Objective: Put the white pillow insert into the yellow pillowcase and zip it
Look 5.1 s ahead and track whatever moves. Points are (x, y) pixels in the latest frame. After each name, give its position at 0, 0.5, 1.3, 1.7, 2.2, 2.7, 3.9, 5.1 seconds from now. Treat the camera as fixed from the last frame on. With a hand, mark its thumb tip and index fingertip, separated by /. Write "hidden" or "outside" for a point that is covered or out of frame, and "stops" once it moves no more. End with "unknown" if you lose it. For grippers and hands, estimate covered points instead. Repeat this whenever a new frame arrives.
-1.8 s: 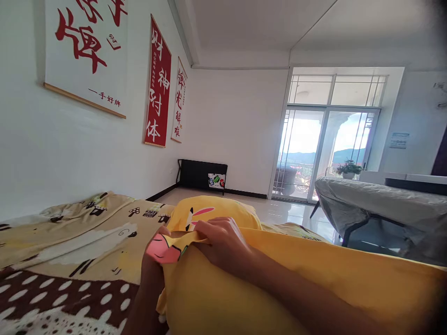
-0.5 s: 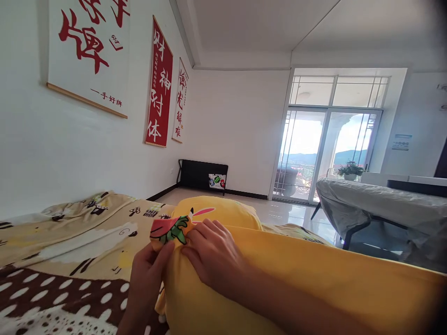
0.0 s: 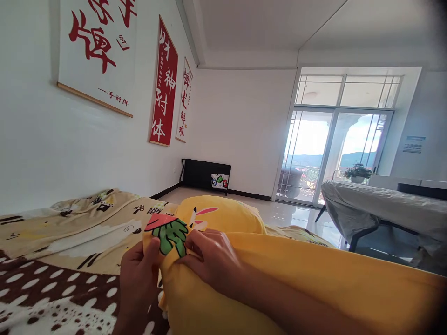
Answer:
yellow pillowcase with white insert: (279, 287) (272, 281) (274, 282) (273, 281) (268, 284) (267, 285) (271, 281) (287, 288)
left hand: (160, 236)/(163, 247) (179, 243)/(179, 240) (180, 237)/(177, 241) (149, 233)/(146, 239) (182, 244)/(178, 252) (170, 241)/(168, 246) (182, 233)/(188, 224) unknown
right hand: (183, 254)/(192, 252) (194, 232)/(195, 233) (187, 231)/(192, 235) (188, 233)/(194, 229) (189, 243)/(186, 243) (183, 243)/(193, 243) (191, 227)/(194, 214) (213, 229)/(206, 236)

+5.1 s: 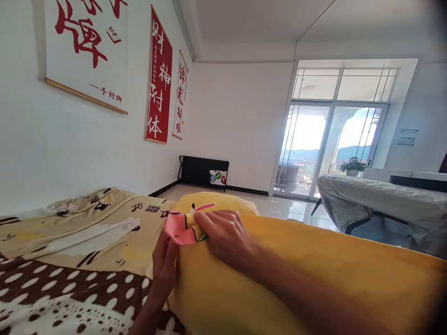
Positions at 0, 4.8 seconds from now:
yellow pillowcase with white insert: (279, 277) (331, 207)
right hand: (209, 224)/(202, 231) (305, 135)/(285, 146)

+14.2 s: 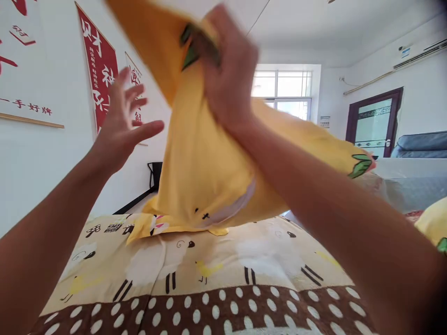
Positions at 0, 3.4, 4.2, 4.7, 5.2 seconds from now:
yellow pillowcase with white insert: (234, 154) (181, 159) (193, 214) (194, 205) (193, 210)
right hand: (197, 42)/(185, 63) (241, 135)/(236, 134) (224, 179)/(222, 175) (225, 169)/(221, 167) (236, 178)/(228, 169)

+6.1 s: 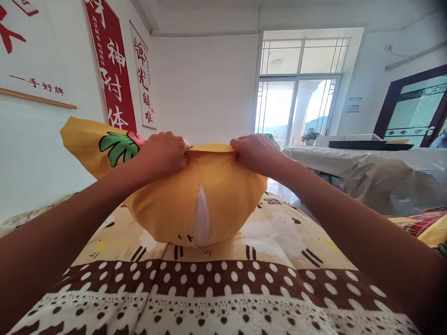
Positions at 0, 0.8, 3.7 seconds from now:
yellow pillowcase with white insert: (196, 189) (202, 188) (208, 155)
left hand: (181, 157)/(178, 159) (209, 158)/(192, 156) (147, 63)/(131, 80)
right hand: (245, 153)/(239, 157) (237, 157)/(236, 156) (246, 96)/(256, 106)

